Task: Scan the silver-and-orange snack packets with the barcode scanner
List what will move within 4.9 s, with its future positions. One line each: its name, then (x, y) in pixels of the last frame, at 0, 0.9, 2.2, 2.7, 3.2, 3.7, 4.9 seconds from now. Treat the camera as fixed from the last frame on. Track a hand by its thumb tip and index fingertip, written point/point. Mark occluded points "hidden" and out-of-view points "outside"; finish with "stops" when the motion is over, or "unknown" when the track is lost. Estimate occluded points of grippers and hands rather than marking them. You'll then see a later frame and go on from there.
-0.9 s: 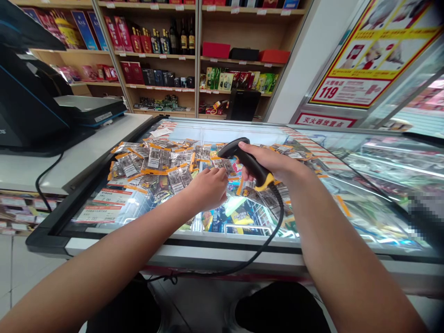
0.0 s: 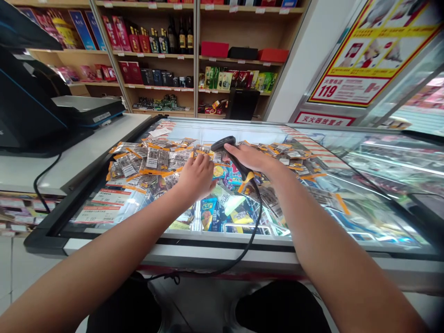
black and yellow barcode scanner: (234, 157) (247, 158) (250, 153) (251, 154) (254, 160) (252, 163) (254, 164)
silver-and-orange snack packet: (202, 155) (223, 163) hidden hidden hidden hidden hidden
silver-and-orange snack packet: hidden (202, 161) (225, 166) (226, 166) hidden hidden hidden
silver-and-orange snack packet: hidden hidden (199, 155) (199, 155) (201, 153) (209, 157) (209, 157)
left hand: (218, 179)/(210, 165) (234, 196)/(231, 175) (234, 195)/(223, 168) (234, 195)/(225, 167) (229, 186)/(211, 169) (239, 202)/(242, 184) (238, 196)/(231, 178)
right hand: (222, 144)/(229, 161) (237, 136)/(237, 158) (239, 134)/(242, 156) (240, 136)/(241, 157) (238, 149)/(249, 158) (235, 152)/(246, 162) (239, 149)/(247, 157)

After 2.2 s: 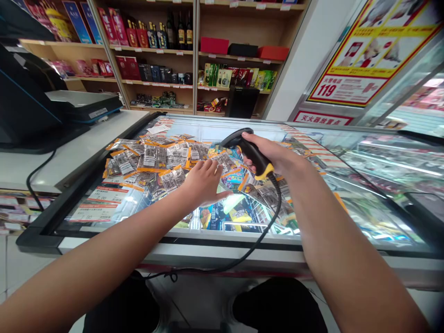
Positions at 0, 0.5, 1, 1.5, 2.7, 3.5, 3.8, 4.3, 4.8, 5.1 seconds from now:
black and yellow barcode scanner: (250, 151) (252, 152) (254, 158) (252, 162) (253, 163) (248, 158) (249, 159) (252, 154) (251, 157) (247, 153)
silver-and-orange snack packet: (198, 153) (198, 153) (200, 151) (208, 155) (208, 155) (207, 156) (208, 157) hidden hidden hidden
silver-and-orange snack packet: hidden hidden hidden hidden hidden hidden hidden hidden (237, 168) (222, 159)
left hand: (233, 193)/(222, 167) (234, 194)/(225, 166) (229, 185)/(210, 168) (239, 201)/(242, 183) (238, 194)/(231, 176) (214, 165)/(212, 151) (214, 165)/(210, 152) (210, 164)/(203, 151) (229, 190)/(241, 175) (233, 193)/(233, 170)
right hand: (240, 132)/(242, 154) (241, 133)/(241, 155) (238, 147)/(249, 157) (235, 150)/(246, 160) (239, 147)/(247, 155) (237, 139)/(232, 163) (237, 139)/(232, 163) (242, 138)/(241, 161) (237, 142)/(242, 158) (238, 136)/(236, 157)

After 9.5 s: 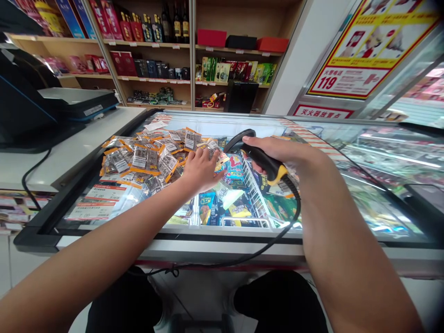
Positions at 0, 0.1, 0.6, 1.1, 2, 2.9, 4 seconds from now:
black and yellow barcode scanner: (257, 154) (256, 154) (259, 154) (253, 147) stops
silver-and-orange snack packet: hidden hidden hidden (209, 147) (226, 152) hidden hidden
silver-and-orange snack packet: hidden hidden hidden hidden hidden (199, 142) (228, 154)
left hand: (226, 170)/(218, 151) (225, 170)/(218, 151) (223, 169)/(216, 150) (218, 163)/(206, 157) (242, 197)/(238, 170) (231, 179)/(213, 159) (242, 197)/(238, 170)
right hand: (240, 137)/(250, 163) (240, 139)/(249, 163) (240, 139)/(252, 161) (242, 137)/(251, 149) (239, 131)/(239, 151) (241, 138)/(250, 151) (243, 128)/(239, 152)

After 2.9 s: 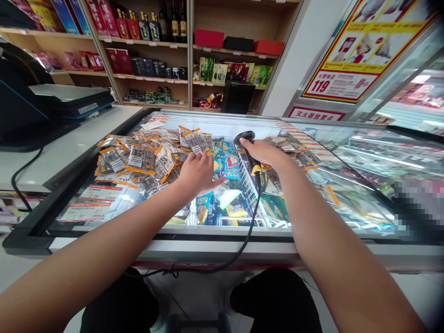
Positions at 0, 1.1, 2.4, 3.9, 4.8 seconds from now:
black and yellow barcode scanner: (249, 151) (248, 148) (248, 151) (246, 153) (259, 161)
silver-and-orange snack packet: (197, 142) (226, 154) hidden hidden hidden
silver-and-orange snack packet: hidden (202, 146) (226, 160) hidden hidden
left hand: (228, 178)/(211, 159) (239, 196)/(235, 170) (250, 204)/(241, 167) (243, 195)/(239, 167) (243, 196)/(236, 166)
right hand: (238, 138)/(247, 152) (240, 128)/(237, 152) (237, 134)/(238, 154) (233, 138)/(237, 161) (239, 146)/(251, 169)

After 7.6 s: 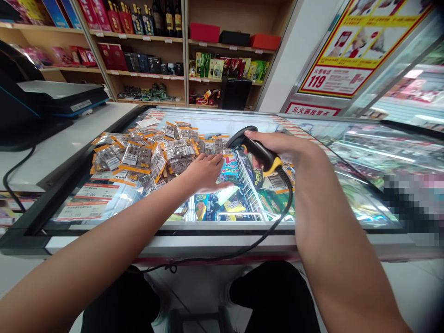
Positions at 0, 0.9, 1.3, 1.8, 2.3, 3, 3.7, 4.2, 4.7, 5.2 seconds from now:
black and yellow barcode scanner: (255, 148) (272, 138) (245, 139) (252, 145) (262, 133) (258, 140) (247, 143) (258, 142) (255, 145) (266, 144)
silver-and-orange snack packet: hidden (211, 143) (233, 152) (233, 152) (229, 149) hidden hidden hidden hidden hidden
silver-and-orange snack packet: hidden hidden hidden hidden hidden (209, 144) (234, 154) (230, 154) (230, 153) hidden
left hand: (235, 185)/(227, 160) (232, 176)/(215, 156) (237, 187)/(236, 163) (238, 188)/(233, 163) (237, 184)/(227, 161) (235, 185)/(224, 159) (239, 190)/(242, 164) (243, 197)/(239, 166) (243, 196)/(241, 166) (236, 182)/(223, 158)
right hand: (242, 132)/(246, 158) (263, 125)/(268, 138) (243, 118)/(236, 137) (242, 126)/(241, 147) (259, 115)/(253, 135) (249, 127)/(251, 145) (239, 125)/(236, 146) (247, 122)/(246, 135) (243, 127)/(242, 146) (257, 131)/(262, 144)

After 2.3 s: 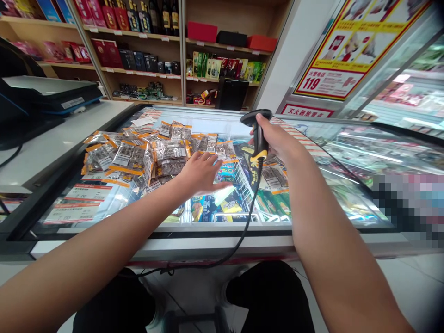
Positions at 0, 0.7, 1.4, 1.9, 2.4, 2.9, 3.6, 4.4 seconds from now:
black and yellow barcode scanner: (258, 133) (254, 141) (243, 143) (254, 143) (251, 145) (262, 144) (241, 140) (266, 147)
silver-and-orange snack packet: hidden (206, 144) (230, 154) (227, 154) (226, 153) hidden hidden hidden
silver-and-orange snack packet: hidden hidden (207, 143) (207, 143) (207, 143) (205, 139) (225, 147) (245, 153)
left hand: (233, 185)/(223, 161) (231, 185)/(221, 159) (235, 191)/(238, 164) (239, 198)/(235, 167) (239, 196)/(237, 166) (232, 183)/(219, 159) (234, 190)/(233, 163) (260, 176)/(244, 156)
right hand: (256, 115)/(249, 136) (245, 127)/(247, 145) (235, 125)/(232, 146) (244, 122)/(242, 135) (240, 127)/(239, 146) (253, 131)/(258, 144) (235, 121)/(230, 139) (252, 135)/(258, 149)

